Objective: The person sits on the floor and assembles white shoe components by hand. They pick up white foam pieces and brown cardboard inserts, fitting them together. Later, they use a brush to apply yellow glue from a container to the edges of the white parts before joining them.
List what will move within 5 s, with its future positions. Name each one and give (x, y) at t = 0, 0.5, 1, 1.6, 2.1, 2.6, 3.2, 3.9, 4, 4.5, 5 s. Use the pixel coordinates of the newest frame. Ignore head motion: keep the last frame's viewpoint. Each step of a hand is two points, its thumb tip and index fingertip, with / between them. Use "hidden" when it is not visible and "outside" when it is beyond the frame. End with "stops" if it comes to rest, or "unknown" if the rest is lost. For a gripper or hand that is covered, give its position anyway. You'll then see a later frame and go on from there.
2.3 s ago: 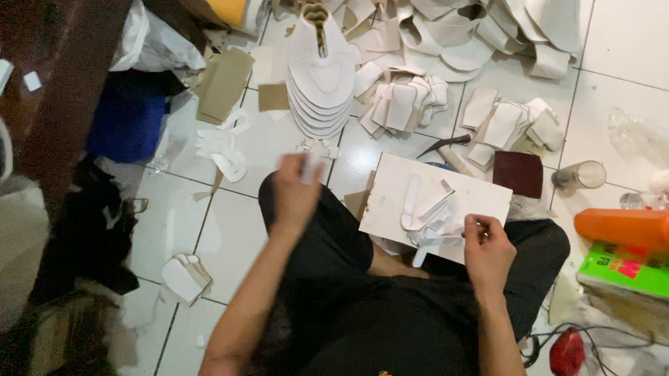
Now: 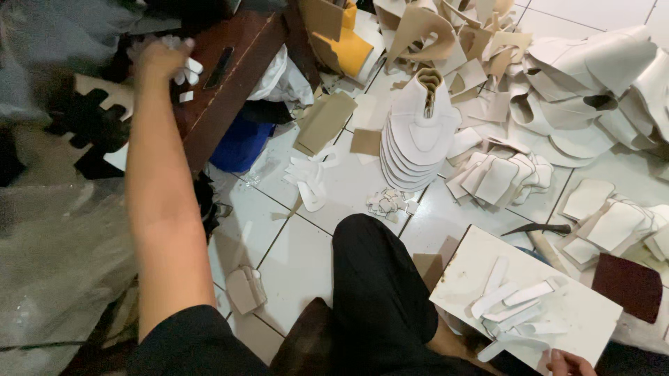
bunch of white straps: (186, 69) (140, 33) (187, 111) (489, 316) (507, 288) (495, 288) (483, 273) stops
dark maroon square sheet: (627, 287) (627, 287) (627, 287) (627, 287) (627, 287) (627, 287) (625, 276) outside (654, 348) (602, 337) outside
left hand: (192, 42)/(169, 50) (161, 61)/(133, 27) (181, 94)/(161, 55) (504, 310)/(486, 276) (511, 286)/(509, 258) (507, 269)/(509, 261) (540, 274)/(537, 257) (662, 328)/(668, 324) (645, 325)/outside (592, 305)/(621, 318) (657, 375)/outside

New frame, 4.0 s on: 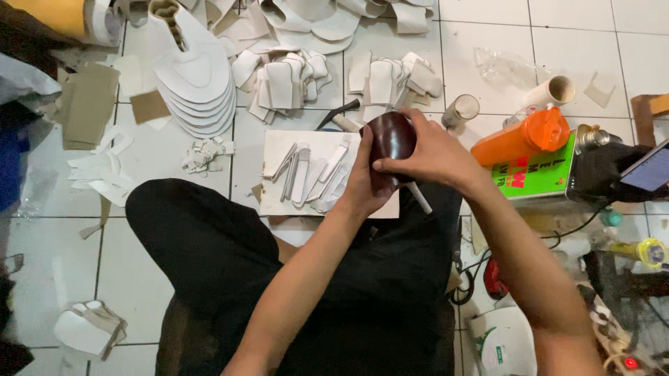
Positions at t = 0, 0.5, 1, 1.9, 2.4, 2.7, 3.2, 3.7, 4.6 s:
dark maroon square sheet: (391, 144) (361, 158) (425, 194) (393, 146) (523, 140) (535, 132) hidden hidden hidden
small white glue brush: (419, 197) (385, 208) (468, 194) (429, 139) (584, 174) (579, 164) (425, 142) (454, 143) (385, 145)
left hand: (365, 126)/(404, 133) (327, 132)/(357, 133) (404, 165)/(431, 169) (367, 163)/(372, 128) (374, 175)/(364, 128) (375, 190)/(366, 125) (337, 142)/(327, 137) (338, 150)/(329, 144) (293, 188)/(322, 181)
right hand: (374, 167)/(399, 111) (386, 213)/(383, 215) (433, 186)/(443, 184) (400, 133)/(410, 143) (542, 145)/(574, 141) (553, 138)/(581, 133) (422, 149)/(422, 141) (454, 144)/(453, 131) (379, 145)/(384, 140)

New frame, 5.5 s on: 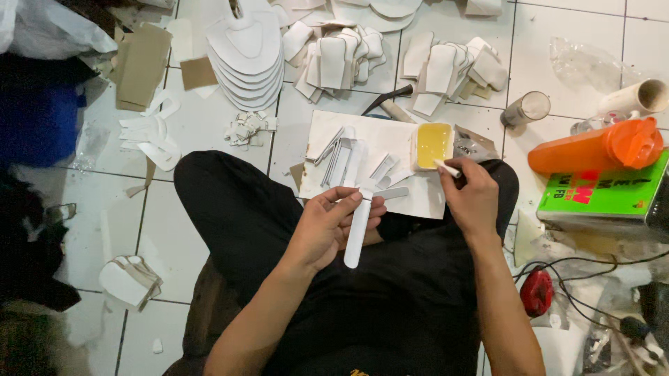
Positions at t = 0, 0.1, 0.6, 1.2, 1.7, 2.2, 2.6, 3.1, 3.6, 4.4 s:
small white glue brush: (446, 168) (454, 167) (455, 167) (458, 168) (455, 169) (451, 168) (455, 172) (487, 161) (541, 183) (385, 122)
long white strap: (358, 230) (359, 223) (366, 219) (358, 223) (362, 205) (362, 203) (359, 207) (347, 199) (333, 188) (331, 195)
small white buckle tab: (366, 193) (361, 186) (364, 181) (354, 189) (333, 173) (330, 175) (332, 180) (317, 176) (306, 171) (299, 178)
left hand: (362, 194)/(365, 194) (358, 187)/(360, 188) (360, 182)/(360, 183) (346, 187)/(356, 186) (323, 169)/(364, 158) (317, 170)/(359, 158) (346, 196)/(368, 161) (343, 191)/(348, 160) (324, 178)/(330, 171) (323, 195)/(325, 171)
right hand: (438, 169)/(446, 165) (447, 164)/(454, 164) (449, 164)/(457, 162) (453, 166)/(460, 164) (450, 165)/(458, 163) (445, 167)/(455, 164) (451, 170)/(460, 167) (486, 160)/(496, 159) (545, 179)/(550, 183) (379, 133)/(386, 128)

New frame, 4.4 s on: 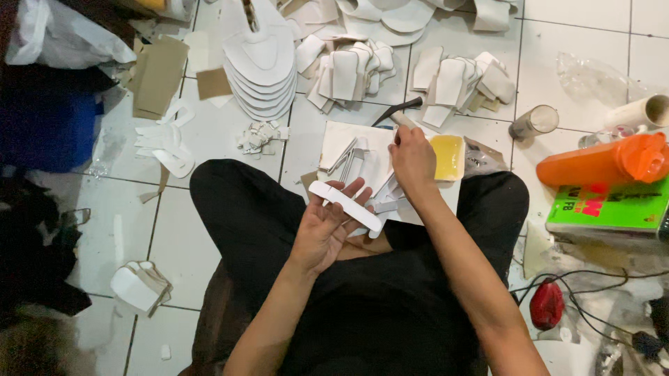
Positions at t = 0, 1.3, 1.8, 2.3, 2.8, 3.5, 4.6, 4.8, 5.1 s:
long white strap: (348, 206) (384, 233) (395, 240) (390, 246) (395, 260) (449, 245) (432, 278) (423, 255) (481, 231)
small white buckle tab: (318, 188) (349, 230) (369, 237) (362, 244) (367, 266) (419, 240) (402, 257) (391, 250) (378, 241)
left hand: (342, 205)/(342, 182) (410, 243)/(402, 219) (411, 244)/(408, 229) (413, 246)/(414, 234) (410, 241)/(419, 230) (381, 219)/(379, 220) (408, 253)/(409, 247) (404, 254)/(403, 248) (378, 235)/(378, 232)
right hand: (392, 146)/(399, 141) (407, 242)/(416, 227) (415, 241)/(419, 231) (413, 238)/(416, 233) (415, 239)/(420, 231) (517, 265)/(513, 241) (421, 264)/(426, 254) (440, 259)/(444, 257) (498, 236)/(497, 237)

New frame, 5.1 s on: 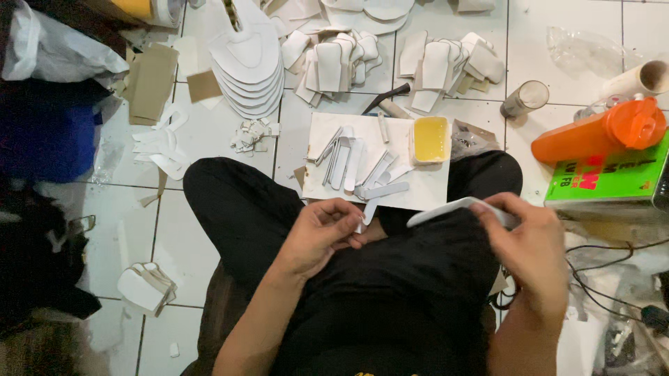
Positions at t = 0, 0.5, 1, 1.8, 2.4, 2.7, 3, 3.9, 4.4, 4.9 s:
long white strap: (462, 207) (441, 219) (448, 219) (422, 232) (446, 233) (485, 232) (473, 218) (458, 259) (436, 257) (470, 239)
small white buckle tab: (360, 225) (367, 206) (367, 211) (373, 218) (376, 224) (381, 230) (383, 234) (377, 225) (383, 226) (378, 221)
left hand: (358, 218)/(360, 216) (369, 208)/(367, 195) (363, 210)/(371, 200) (365, 219)/(377, 207) (374, 225)/(383, 213) (380, 232)/(380, 232) (379, 235)/(386, 231) (381, 228)/(386, 218) (390, 230)/(385, 230) (378, 225)/(378, 220)
right hand: (478, 210)/(479, 212) (448, 220)/(448, 211) (457, 237)/(456, 217) (423, 258)/(429, 250) (435, 256)/(452, 245) (476, 237)/(507, 233) (470, 221)/(496, 216) (439, 258)/(477, 268) (415, 256)/(444, 265) (470, 246)/(493, 231)

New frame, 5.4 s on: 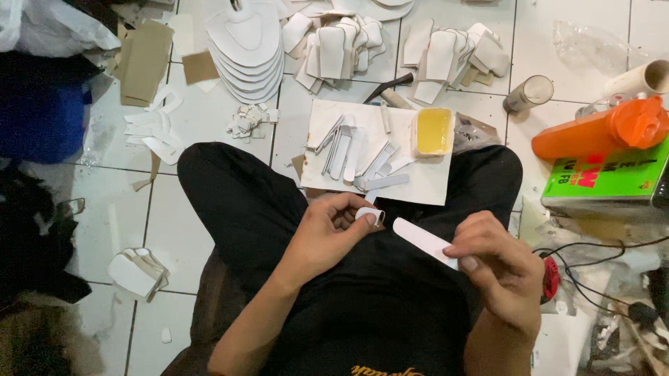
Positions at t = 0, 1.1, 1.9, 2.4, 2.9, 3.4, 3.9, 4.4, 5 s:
bunch of white straps: (343, 149) (343, 149) (343, 149) (343, 149) (343, 149) (343, 149) (343, 149) (356, 144) (374, 165)
long white strap: (429, 243) (463, 217) (467, 203) (464, 211) (415, 206) (403, 187) (430, 195) (439, 187) (440, 200)
small white buckle tab: (369, 215) (371, 210) (370, 203) (366, 202) (307, 191) (286, 173) (322, 110) (330, 115) (330, 115)
left hand: (375, 216)/(376, 214) (373, 214)/(375, 206) (366, 205)/(371, 195) (366, 204)/(367, 200) (309, 190)/(311, 182) (283, 172)/(285, 160) (328, 109)/(325, 102) (373, 149)/(346, 119) (387, 175)/(368, 142)
right hand: (464, 257)/(448, 255) (471, 231)/(481, 216) (480, 218)/(467, 190) (473, 227)/(475, 203) (406, 222)/(427, 183) (398, 198)/(415, 169) (425, 206)/(438, 182) (434, 199)/(446, 176) (437, 210)/(447, 190)

